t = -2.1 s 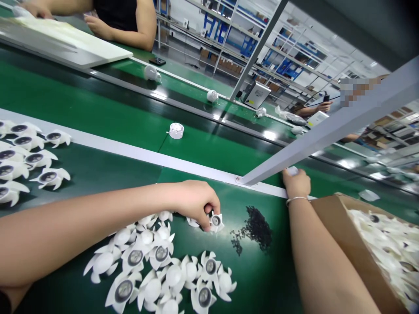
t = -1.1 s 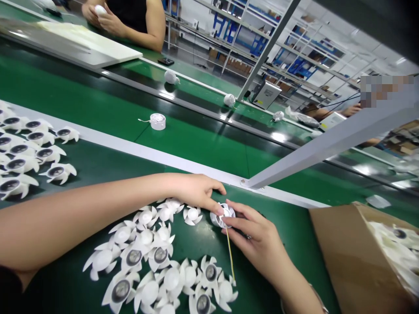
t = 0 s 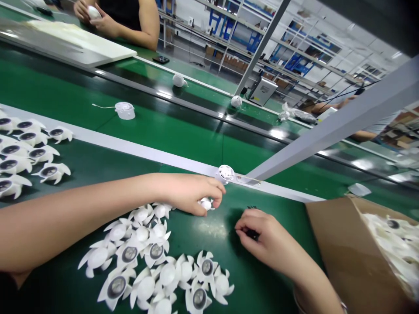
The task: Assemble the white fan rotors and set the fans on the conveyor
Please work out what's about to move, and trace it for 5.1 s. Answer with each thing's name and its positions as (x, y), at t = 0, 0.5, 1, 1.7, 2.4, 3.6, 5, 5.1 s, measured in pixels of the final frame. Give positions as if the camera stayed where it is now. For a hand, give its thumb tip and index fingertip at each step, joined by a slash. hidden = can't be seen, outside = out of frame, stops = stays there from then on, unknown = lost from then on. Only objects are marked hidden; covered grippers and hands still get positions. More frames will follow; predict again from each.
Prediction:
white round fan housing with wire: (359, 189) (359, 189) (359, 189) (359, 189) (359, 189) (359, 189) (342, 160) outside
white fan rotor: (206, 203) (210, 209) (214, 215) (213, 220) (216, 219) (220, 220) (215, 214) (212, 217)
left hand: (204, 212)/(214, 211) (208, 200)/(227, 209) (207, 220)/(217, 214) (207, 224)/(215, 212) (207, 225)/(216, 212) (207, 235)/(217, 210) (207, 232)/(217, 212) (206, 231)/(217, 213)
right hand: (243, 231)/(238, 237) (237, 231)/(235, 238) (230, 219)/(227, 223) (221, 219)/(218, 222) (222, 228)/(217, 227) (281, 188)/(271, 189) (312, 162)/(338, 163) (346, 161)/(391, 154)

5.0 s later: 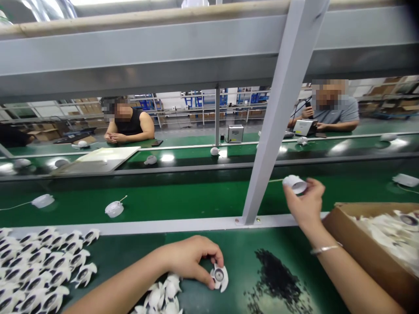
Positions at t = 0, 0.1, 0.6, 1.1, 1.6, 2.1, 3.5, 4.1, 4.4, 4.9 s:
white round fan housing with wire: (295, 184) (305, 176) (232, 252) (212, 275) (215, 282) (109, 226) stops
white fan rotor: hidden hidden (173, 277) (173, 277) (173, 277) (173, 257) (210, 270) (212, 271) (214, 271) (216, 270)
left hand: (215, 301)/(222, 273) (214, 300)/(222, 274) (210, 301)/(222, 261) (217, 283)/(219, 257) (214, 271)/(215, 253) (165, 265)/(172, 239) (214, 278)/(220, 273) (215, 280)/(222, 272) stops
right hand: (287, 188)/(309, 180) (292, 186)/(318, 170) (240, 269)/(238, 253) (226, 286)/(214, 283) (229, 295)/(220, 292) (256, 271)/(254, 279) (224, 273)/(223, 279) (231, 272)/(224, 270) (242, 254)/(236, 253) (285, 221)/(282, 218)

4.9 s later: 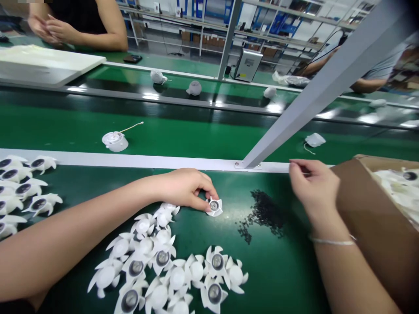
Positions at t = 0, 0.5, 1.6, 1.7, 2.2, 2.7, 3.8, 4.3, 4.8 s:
white round fan housing with wire: (315, 140) (315, 140) (225, 198) (222, 204) (210, 206) (214, 207) (211, 141) stops
white fan rotor: (170, 208) (170, 208) (170, 208) (170, 208) (170, 208) (170, 208) (170, 208) (170, 196) (195, 191)
left hand: (210, 213)/(218, 204) (210, 212)/(218, 204) (204, 210)/(219, 186) (204, 210)/(219, 186) (210, 207)/(217, 187) (218, 206)/(217, 187) (175, 203)/(180, 204) (170, 202)/(179, 191) (198, 197)/(204, 196)
right hand: (291, 165)/(287, 162) (295, 145)/(302, 147) (258, 170)/(256, 179) (249, 171)/(248, 180) (223, 183)/(226, 184) (221, 219)/(217, 207) (246, 219)/(241, 225) (241, 222)/(244, 232) (237, 206)/(236, 210)

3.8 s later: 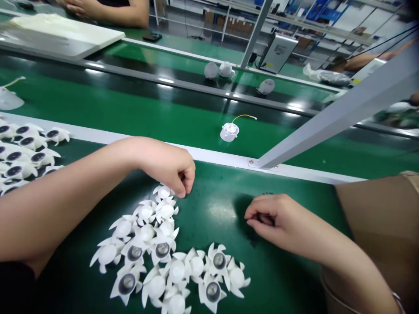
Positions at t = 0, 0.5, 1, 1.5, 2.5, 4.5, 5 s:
white fan rotor: (164, 192) (178, 185) (206, 183) (209, 189) (211, 201) hidden (229, 187)
left hand: (182, 193)/(186, 195) (177, 191)/(187, 181) (207, 190)/(214, 191) (210, 204)/(211, 197) (209, 214)/(235, 187) unknown
right hand: (255, 222)/(249, 227) (249, 223)/(250, 235) (248, 207)/(246, 211) (239, 203)/(237, 207) (225, 205)/(221, 207) (291, 167)/(283, 167) (289, 167)/(282, 165)

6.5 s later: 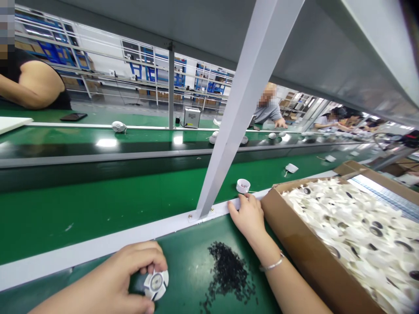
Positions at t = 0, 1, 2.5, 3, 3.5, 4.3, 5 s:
white round fan housing with wire: (243, 186) (243, 186) (145, 309) outside outside outside outside
white fan rotor: outside outside outside outside outside (142, 296) (153, 292)
left hand: (145, 310)/(158, 283) outside/(157, 284) (152, 296)/(164, 262) (155, 309)/(167, 274) (150, 313)/(163, 271) (132, 305)/(142, 309) outside/(157, 290)
right hand: (231, 202)/(237, 196) (234, 198)/(230, 197) (173, 290)/(161, 302) outside/(157, 313) outside (209, 298)/outside (206, 299)/(207, 313)

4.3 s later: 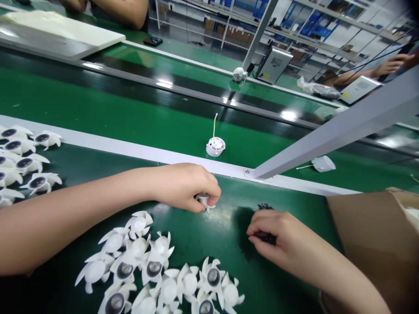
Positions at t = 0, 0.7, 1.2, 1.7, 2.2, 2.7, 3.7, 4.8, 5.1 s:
white round fan housing with wire: (323, 164) (323, 164) (323, 164) (323, 164) (323, 164) (275, 183) (217, 205) (209, 138) (209, 138)
white fan rotor: (206, 202) (212, 205) (216, 214) (216, 218) (217, 214) (217, 212) hidden hidden hidden
white fan rotor: (213, 276) (213, 276) (213, 276) (213, 276) (213, 276) (213, 276) (213, 276) (217, 217) (222, 217)
left hand: (201, 204)/(209, 210) (209, 221)/(218, 205) (208, 224)/(227, 207) (208, 227)/(225, 206) (209, 224)/(221, 208) (210, 223)/(221, 204) (221, 205)/(223, 188) (210, 232)/(218, 227) (214, 226)/(222, 214)
right hand: (256, 235)/(250, 244) (249, 233)/(249, 242) (236, 223)/(234, 228) (222, 217)/(220, 222) (238, 217)/(230, 209) (242, 156)/(243, 142) (228, 217)/(218, 210) (251, 239)/(249, 251) (237, 224)/(236, 229)

